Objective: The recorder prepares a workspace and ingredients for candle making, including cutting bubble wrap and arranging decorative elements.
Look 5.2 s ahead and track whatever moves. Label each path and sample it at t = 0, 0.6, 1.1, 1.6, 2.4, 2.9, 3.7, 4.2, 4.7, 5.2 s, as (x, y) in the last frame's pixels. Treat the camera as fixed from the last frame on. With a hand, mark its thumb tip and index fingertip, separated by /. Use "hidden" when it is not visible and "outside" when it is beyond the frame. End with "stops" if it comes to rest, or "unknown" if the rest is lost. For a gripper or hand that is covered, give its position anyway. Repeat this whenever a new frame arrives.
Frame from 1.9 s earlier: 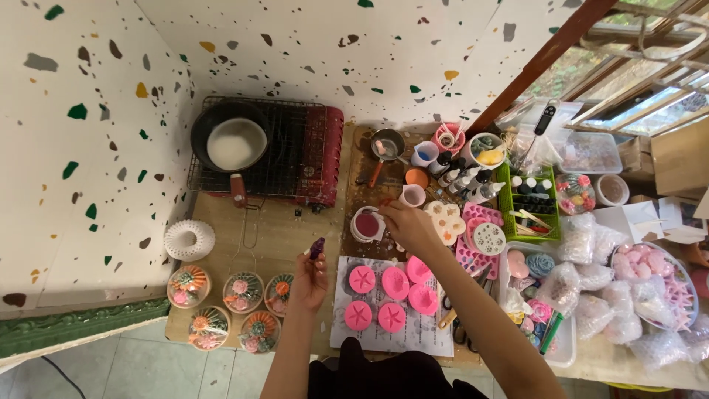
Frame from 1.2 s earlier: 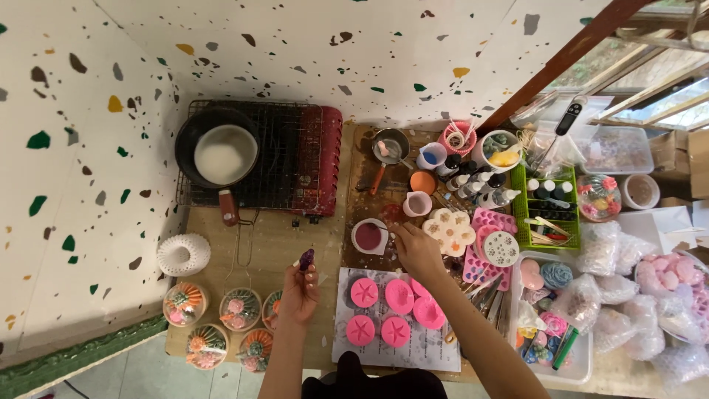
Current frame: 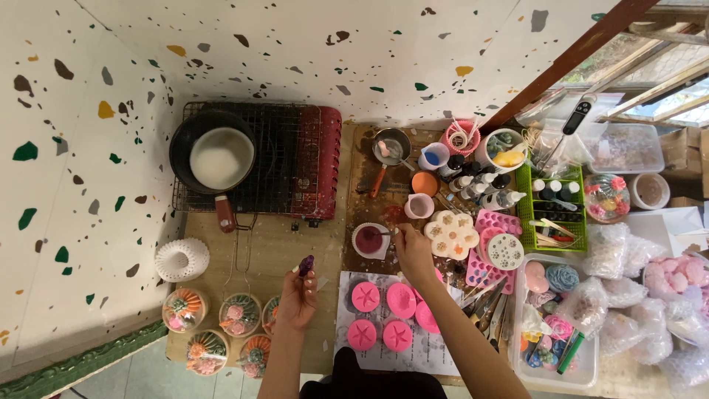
thin metal stirring spoon: (385, 233) (383, 234) (371, 234) (362, 240) (356, 244) (377, 245) (396, 251) (394, 252) (371, 251) (369, 247)
right hand: (397, 232)/(399, 228) (392, 235)/(394, 229) (374, 237)/(374, 233) (363, 241)/(368, 240) (359, 245)/(358, 240) (386, 246)/(383, 239) (425, 254)/(416, 251) (409, 259)/(406, 251) (374, 255)/(376, 252) (372, 248)/(376, 249)

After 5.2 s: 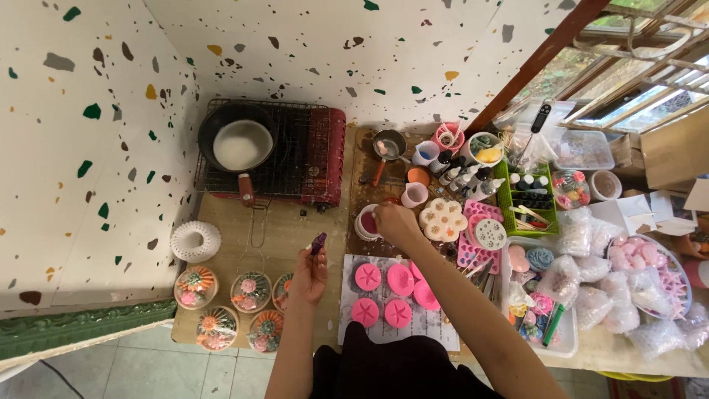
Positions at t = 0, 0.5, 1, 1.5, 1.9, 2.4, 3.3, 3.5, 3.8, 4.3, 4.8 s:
small purple dye bottle: (318, 244) (320, 244) (318, 245) (315, 241) (320, 242) (322, 242) (328, 228) (335, 230) (331, 239) (318, 260) (314, 262)
thin metal stirring spoon: (372, 215) (373, 215) (373, 213) (390, 219) (395, 225) (403, 223) (374, 221) (376, 215) (378, 218) (370, 220) (370, 217)
left hand: (307, 247)/(315, 246) (309, 246)/(317, 246) (308, 247)/(317, 248) (304, 245)/(314, 246) (308, 246)/(318, 246) (311, 245)/(321, 247) (318, 229)/(327, 231) (324, 230)/(334, 233) (320, 239)/(329, 240) (307, 264)/(316, 265) (303, 266)/(313, 265)
right hand: (376, 215)/(379, 218) (377, 216)/(379, 217) (377, 214)/(376, 212) (397, 221)/(397, 215) (412, 221)/(407, 222) (429, 225)/(421, 223) (377, 223)/(379, 222) (381, 220)/(379, 216) (385, 220)/(383, 214) (376, 223)/(373, 220) (373, 218)/(371, 214)

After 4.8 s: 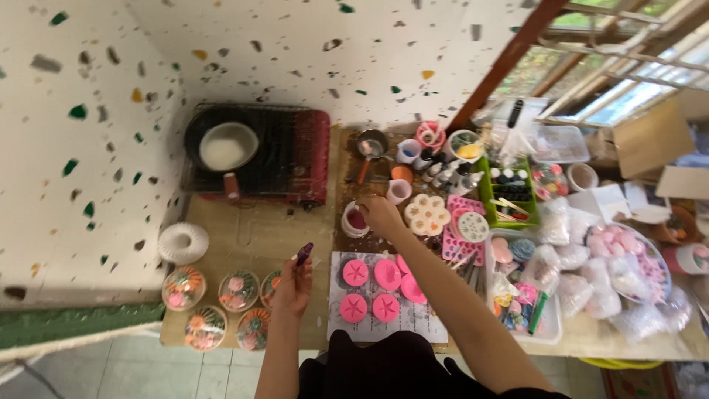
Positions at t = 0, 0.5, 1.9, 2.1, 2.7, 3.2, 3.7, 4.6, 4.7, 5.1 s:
small purple dye bottle: (304, 254) (324, 255) (415, 254) (424, 253) (455, 234) (495, 200) hidden hidden hidden hidden
thin metal stirring spoon: (357, 207) (370, 220) (370, 220) (370, 220) (370, 220) (370, 220) (370, 220) (357, 211) stops
small black bottle cap: hidden hidden (442, 253) (453, 254) (472, 235) hidden hidden hidden hidden hidden
left hand: (293, 258)/(303, 257) (312, 256)/(321, 256) (401, 249)/(408, 254) (417, 249)/(421, 254) (440, 231)/(446, 235) (477, 211)/(473, 199) (432, 164)/(466, 172) (351, 239)/(341, 212) stops
right hand: (359, 207)/(357, 204) (441, 279)/(445, 282) (447, 263)/(445, 247) (456, 263)/(456, 248) (483, 251)/(480, 239) (506, 200)/(500, 204) (509, 169)/(511, 170) (361, 207)/(357, 203) (360, 201)/(357, 199) (355, 206)/(351, 206)

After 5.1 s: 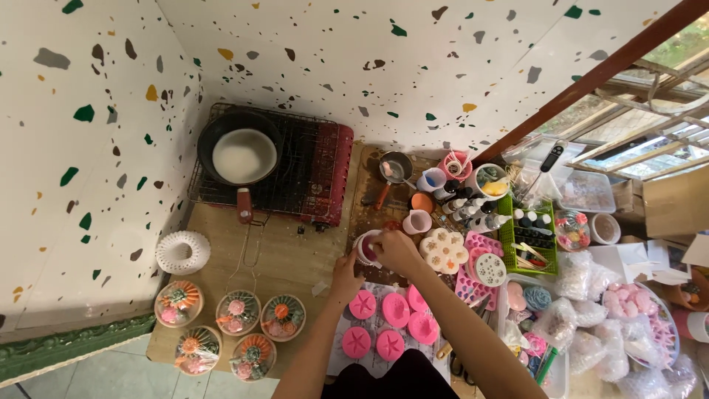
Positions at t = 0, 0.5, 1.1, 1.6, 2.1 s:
thin metal stirring spoon: (371, 246) (371, 243) (384, 256) (436, 236) (427, 185)
left hand: (362, 279)/(356, 248) (359, 291)/(358, 279) (353, 309)/(356, 299) (341, 317)/(345, 307) (333, 337)/(335, 329)
right hand: (376, 248)/(371, 246) (373, 245)/(372, 245) (399, 272)/(391, 265) (456, 255)/(448, 248) (441, 186)/(434, 183)

